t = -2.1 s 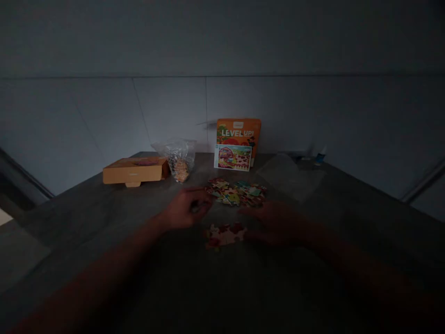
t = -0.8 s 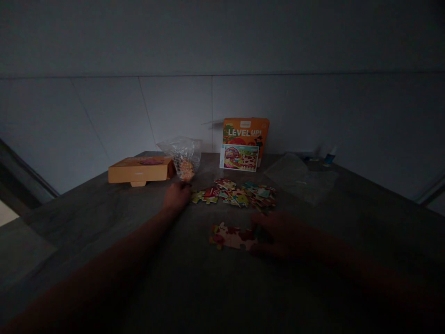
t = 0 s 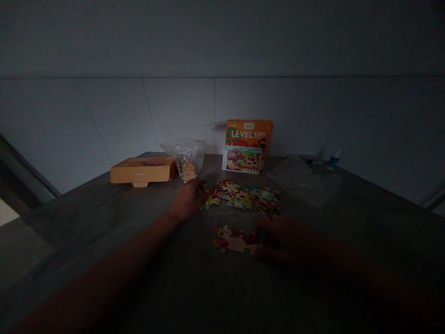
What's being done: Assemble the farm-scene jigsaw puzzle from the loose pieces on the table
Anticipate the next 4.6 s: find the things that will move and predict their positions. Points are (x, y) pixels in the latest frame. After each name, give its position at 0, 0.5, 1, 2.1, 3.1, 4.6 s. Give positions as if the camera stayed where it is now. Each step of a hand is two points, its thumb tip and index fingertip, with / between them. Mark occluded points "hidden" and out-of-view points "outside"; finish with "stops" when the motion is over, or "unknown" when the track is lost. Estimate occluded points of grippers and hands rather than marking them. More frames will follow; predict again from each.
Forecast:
green jigsaw piece: (204, 190) (239, 216) (244, 221) (242, 212) (229, 210) (231, 223)
left hand: (206, 194)/(207, 184) (233, 206)/(229, 205) (236, 216)/(236, 209) (232, 218)/(230, 219) (221, 215)/(219, 219) (225, 223)/(229, 220)
right hand: (257, 254)/(261, 237) (251, 233)/(251, 221) (258, 224)/(256, 224) (256, 225)/(252, 225) (255, 241)/(248, 232) (256, 248)/(251, 241)

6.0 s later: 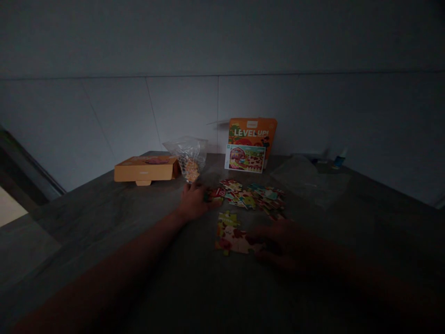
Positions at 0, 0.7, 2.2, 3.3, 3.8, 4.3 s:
left hand: (218, 202)/(209, 191) (217, 197)/(211, 194) (214, 200)/(214, 193) (209, 189)/(205, 180) (237, 217)/(241, 196) (234, 217)/(240, 195)
right hand: (258, 254)/(247, 241) (257, 253)/(248, 242) (256, 244)/(250, 236) (257, 243)/(249, 236) (255, 235)/(246, 199) (256, 239)/(248, 198)

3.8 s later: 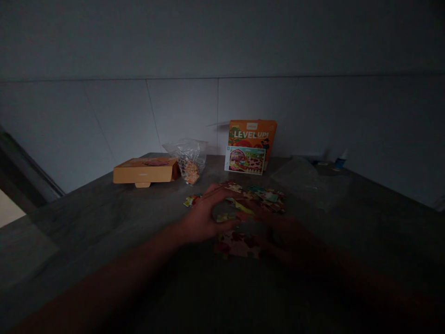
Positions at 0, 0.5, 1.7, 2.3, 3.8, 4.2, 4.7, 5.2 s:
pink cow-spotted jigsaw piece: (219, 198) (219, 198) (219, 198) (217, 199) (218, 201) (245, 221) (252, 230) (263, 241)
left hand: (237, 220)/(241, 199) (235, 220)/(241, 197) (212, 203)/(214, 200) (214, 204)/(217, 199) (215, 204)/(219, 198) (239, 217)/(246, 210) (234, 248)/(245, 240) (239, 260)/(246, 236)
right hand: (255, 239)/(246, 202) (257, 242)/(248, 201) (258, 242)/(244, 233) (259, 245)/(245, 236) (258, 245)/(247, 243) (257, 234)/(249, 207) (262, 229)/(265, 238) (261, 226)/(270, 240)

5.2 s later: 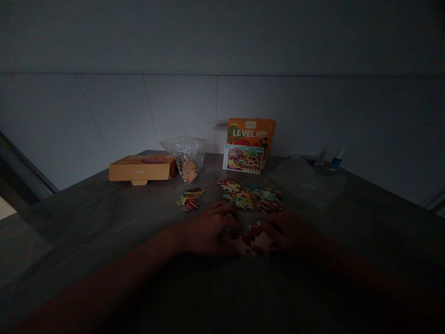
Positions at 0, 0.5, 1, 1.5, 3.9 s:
pink cow-spotted jigsaw piece: (261, 239) (268, 246) (266, 250) (266, 250) hidden
left hand: (237, 257)/(244, 234) (229, 258)/(234, 237) (229, 258)/(234, 236) (229, 259)/(234, 236) (250, 222)/(254, 228)
right hand: (259, 224)/(268, 238) (265, 231)/(275, 244) (264, 235)/(273, 246) (261, 233)/(273, 243) (242, 228)/(250, 237)

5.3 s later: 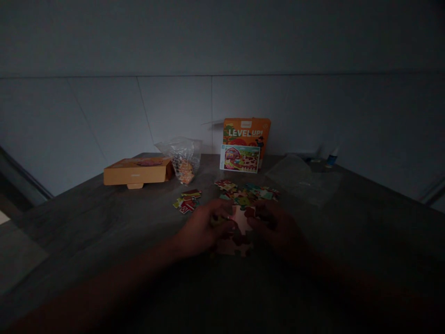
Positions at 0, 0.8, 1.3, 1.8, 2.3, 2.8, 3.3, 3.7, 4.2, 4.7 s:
pink cow-spotted jigsaw piece: (241, 220) (235, 229) (235, 230) (237, 227) (233, 229) (233, 235) (235, 230) (239, 243) (242, 269) (242, 273)
left hand: (232, 222)/(234, 209) (231, 218)/(236, 219) (231, 219)/(236, 219) (231, 230)/(239, 220) (231, 221)/(233, 203) (231, 216)/(234, 213) (232, 220)/(233, 219) (227, 235)/(236, 231) (220, 246)/(235, 238) (218, 246)/(235, 240)
right hand: (249, 219)/(247, 214) (242, 234)/(242, 234) (242, 234)/(240, 232) (243, 230)/(239, 226) (248, 225)/(244, 229) (247, 233)/(238, 218) (247, 227)/(249, 231) (248, 237)/(239, 227) (246, 256)/(237, 247) (246, 265)/(240, 258)

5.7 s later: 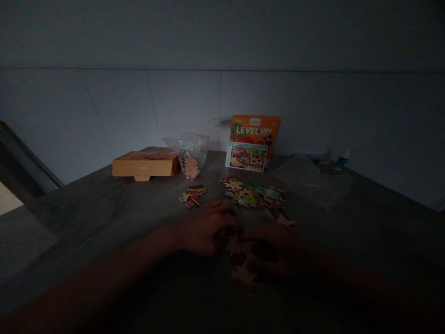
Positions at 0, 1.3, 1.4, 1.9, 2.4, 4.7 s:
left hand: (225, 242)/(240, 237) (229, 240)/(239, 237) (227, 239)/(239, 237) (217, 216)/(229, 216) (217, 213)/(223, 216) (219, 210)/(222, 208)
right hand: (249, 267)/(239, 253) (254, 256)/(240, 251) (256, 251)/(239, 245) (260, 230)/(250, 225) (259, 251)/(258, 254) outside

